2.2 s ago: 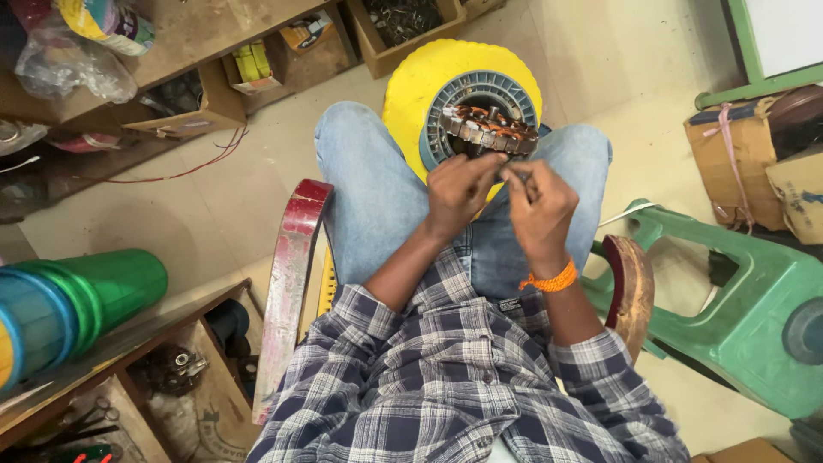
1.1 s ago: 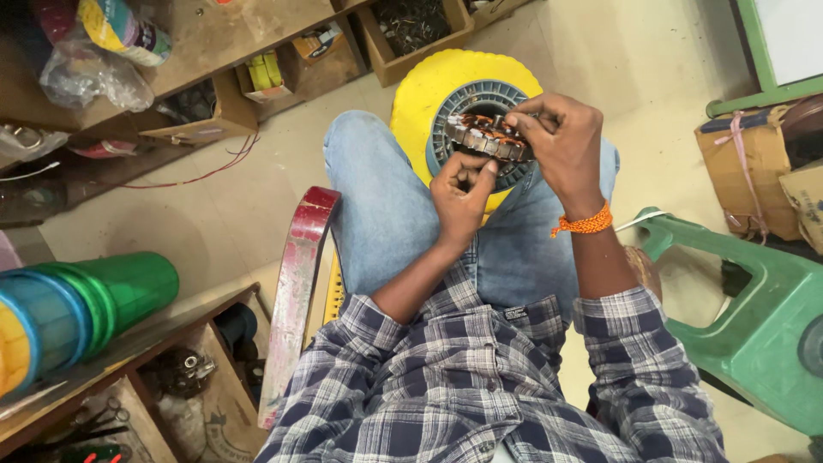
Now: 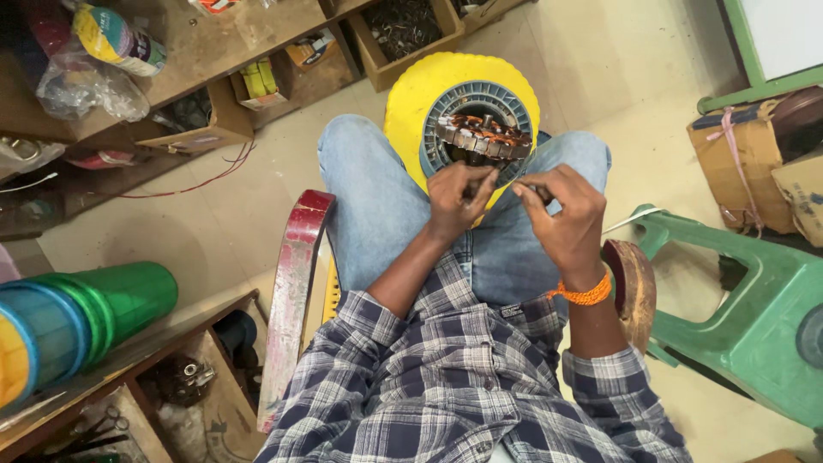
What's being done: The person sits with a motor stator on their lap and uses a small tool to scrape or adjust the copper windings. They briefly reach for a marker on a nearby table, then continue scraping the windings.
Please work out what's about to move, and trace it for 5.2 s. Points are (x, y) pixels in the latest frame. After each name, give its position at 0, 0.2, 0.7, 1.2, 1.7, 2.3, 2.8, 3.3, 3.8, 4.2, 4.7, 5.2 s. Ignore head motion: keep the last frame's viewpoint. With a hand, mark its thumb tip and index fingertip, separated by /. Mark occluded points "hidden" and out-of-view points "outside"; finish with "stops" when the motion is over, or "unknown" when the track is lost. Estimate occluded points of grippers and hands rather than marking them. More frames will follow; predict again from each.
small dark hand tool: (536, 192) (524, 146) (549, 155) (530, 210) (525, 118) (534, 179) (553, 197) (534, 110) (546, 172) (534, 210) (530, 123) (543, 115)
left hand: (498, 172)/(489, 171) (488, 168)/(479, 169) (487, 163)/(480, 167) (503, 177)/(501, 169) (486, 163)/(479, 172) (495, 166)/(488, 162) (492, 168)/(487, 162) (492, 159)/(488, 163) (496, 163)/(492, 165) (509, 177)/(506, 167) (492, 162)/(487, 166) (491, 162)/(485, 168)
right hand: (517, 184)/(525, 181) (503, 140)/(510, 136) (528, 153)/(532, 148) (508, 197)/(512, 194) (502, 116)/(507, 111) (520, 167)/(524, 166) (528, 186)/(536, 183) (511, 110)/(515, 108) (523, 167)/(529, 162) (516, 198)/(523, 195) (504, 121)/(508, 113) (517, 111)/(523, 110)

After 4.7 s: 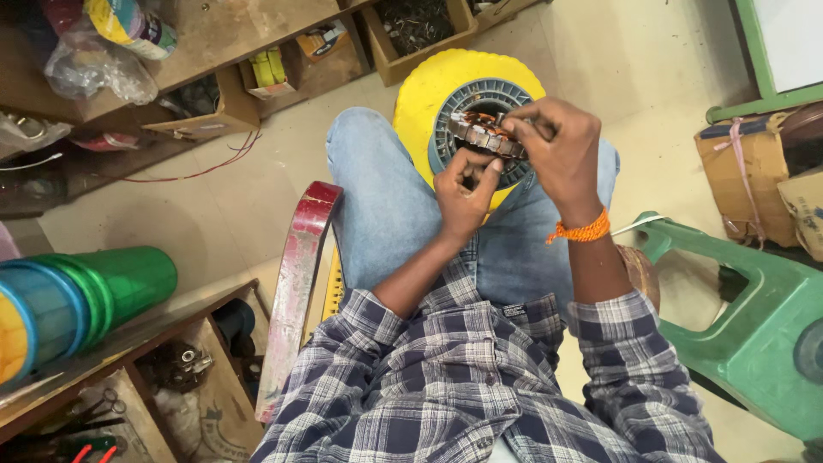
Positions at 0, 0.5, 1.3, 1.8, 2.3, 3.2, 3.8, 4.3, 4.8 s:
small dark hand tool: (536, 126) (549, 119) (525, 219) (539, 126) (549, 179) (531, 128) (536, 185) (545, 189) (548, 120)
left hand: (496, 163)/(492, 167) (496, 162)/(490, 168) (513, 181)/(510, 169) (495, 162)/(489, 167) (500, 164)/(494, 165) (496, 163)/(488, 172) (500, 162)/(492, 163) (498, 170)/(493, 164) (496, 158)/(490, 164)
right hand: (511, 123)/(516, 116) (524, 114)/(529, 114) (509, 205)/(512, 201) (517, 121)/(520, 115) (529, 170)/(535, 167) (505, 125)/(510, 119) (515, 176)/(520, 171) (527, 185)/(531, 178) (522, 117)/(524, 114)

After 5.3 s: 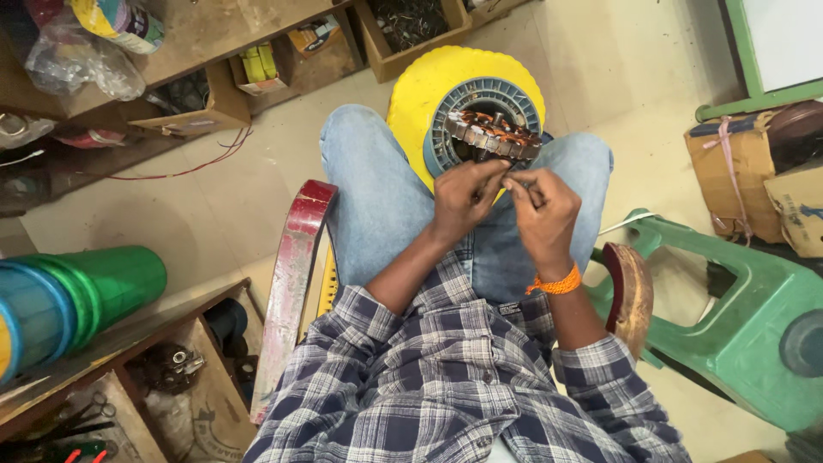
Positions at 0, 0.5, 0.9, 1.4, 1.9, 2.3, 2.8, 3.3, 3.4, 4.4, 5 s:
small dark hand tool: (527, 188) (545, 175) (545, 122) (521, 192) (524, 221) (531, 127) (545, 114) (545, 176) (532, 182) (559, 139) (544, 197)
left hand: (505, 172)/(501, 159) (493, 162)/(486, 164) (493, 156)/(487, 161) (497, 170)/(492, 158) (509, 176)/(506, 169) (486, 154)/(482, 155) (496, 156)/(491, 161) (496, 164)/(490, 162) (499, 169)/(493, 161) (491, 161)/(485, 166) (510, 177)/(508, 167)
right hand: (510, 181)/(516, 176) (523, 168)/(528, 162) (518, 113)/(520, 112) (508, 182)/(513, 181) (502, 212)/(507, 206) (512, 122)/(513, 116) (517, 115)/(522, 112) (522, 167)/(530, 160) (516, 173)/(523, 168) (537, 138)/(541, 133) (523, 190)/(527, 183)

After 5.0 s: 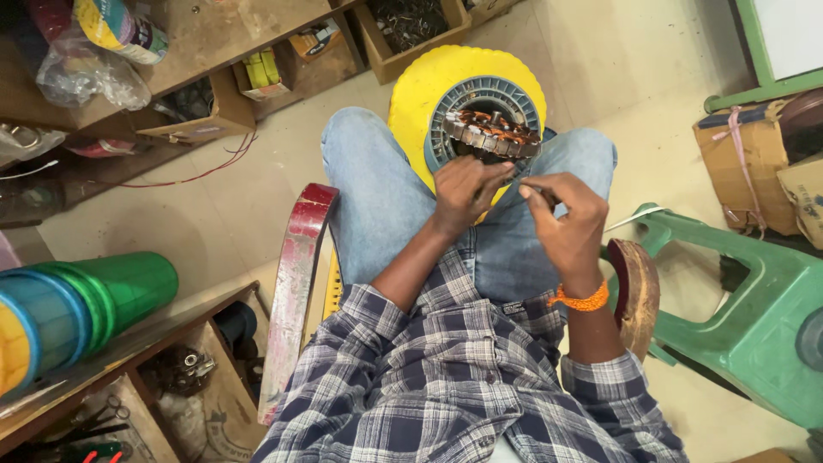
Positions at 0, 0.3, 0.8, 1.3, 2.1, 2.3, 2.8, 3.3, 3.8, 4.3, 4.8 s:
small dark hand tool: (544, 194) (534, 153) (557, 129) (523, 195) (535, 117) (562, 132) (532, 187) (552, 181) (551, 121) (544, 163) (531, 215)
left hand: (510, 175)/(508, 165) (495, 163)/(490, 162) (498, 158)/(493, 162) (502, 170)/(494, 156) (493, 157)/(483, 164) (496, 157)/(488, 164) (503, 172)/(499, 160) (499, 167)/(494, 165) (494, 155)/(490, 161) (495, 160)/(489, 161) (506, 173)/(500, 166)
right hand: (523, 187)/(527, 180) (509, 147)/(519, 142) (527, 123)/(534, 122) (509, 186)/(512, 183) (510, 115)/(513, 110) (535, 126)/(538, 125) (516, 182)/(517, 176) (528, 172)/(533, 167) (524, 119)/(528, 116) (526, 153)/(534, 150) (513, 203)/(519, 199)

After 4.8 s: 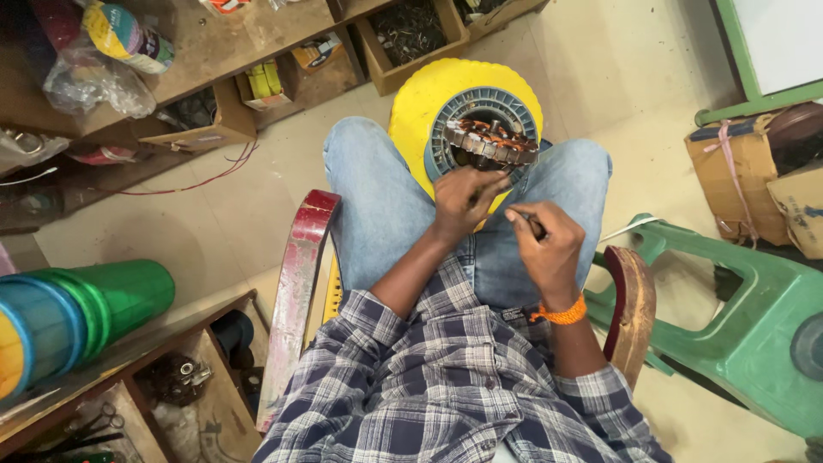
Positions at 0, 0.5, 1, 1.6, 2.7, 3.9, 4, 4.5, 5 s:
small dark hand tool: (530, 223) (535, 127) (547, 173) (527, 223) (541, 128) (530, 167) (527, 142) (545, 159) (515, 209)
left hand: (505, 181)/(500, 174) (490, 165)/(487, 168) (493, 167)/(487, 171) (507, 187)/(506, 179) (493, 162)/(487, 166) (481, 164)/(479, 163) (484, 162)/(482, 164) (488, 164)/(485, 167) (499, 182)/(503, 169)
right hand: (512, 210)/(518, 206) (510, 122)/(516, 118) (526, 165)/(532, 160) (509, 212)/(513, 210) (517, 126)/(524, 125) (507, 163)/(515, 160) (509, 139)/(513, 135) (525, 152)/(531, 151) (500, 202)/(505, 199)

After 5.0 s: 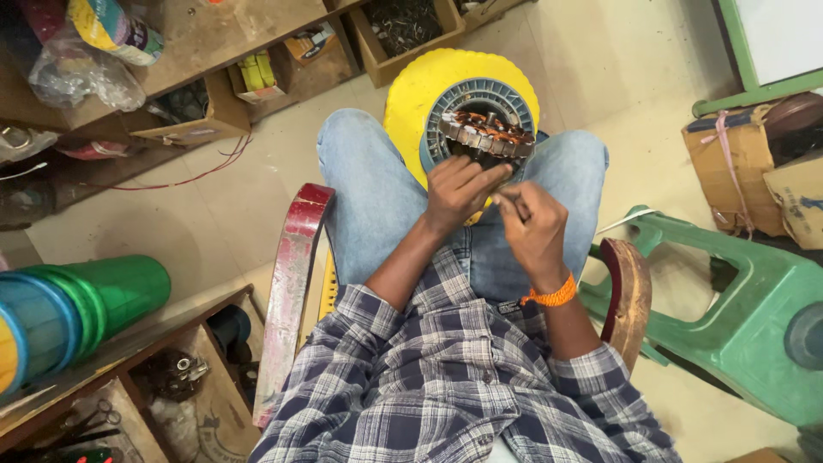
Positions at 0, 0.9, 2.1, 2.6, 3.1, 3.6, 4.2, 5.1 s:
motor stator with copper windings: (486, 134) (486, 132) (484, 130) (488, 135) (488, 132) (486, 130) (490, 134) (487, 111)
small dark hand tool: (516, 205) (560, 147) (535, 114) (526, 183) (542, 188) (544, 117) (523, 186) hidden
left hand: (499, 177)/(504, 164) (491, 157)/(488, 160) (488, 154)/(486, 156) (493, 165)/(487, 158) (502, 171)/(497, 164) (489, 154)/(485, 157) (493, 167)/(488, 157) (498, 152)/(508, 141)
right hand: (500, 198)/(505, 195) (535, 144)/(538, 141) (510, 111)/(513, 108) (509, 174)/(514, 171) (521, 181)/(527, 177) (516, 114)/(519, 110) (509, 180)/(514, 177) outside

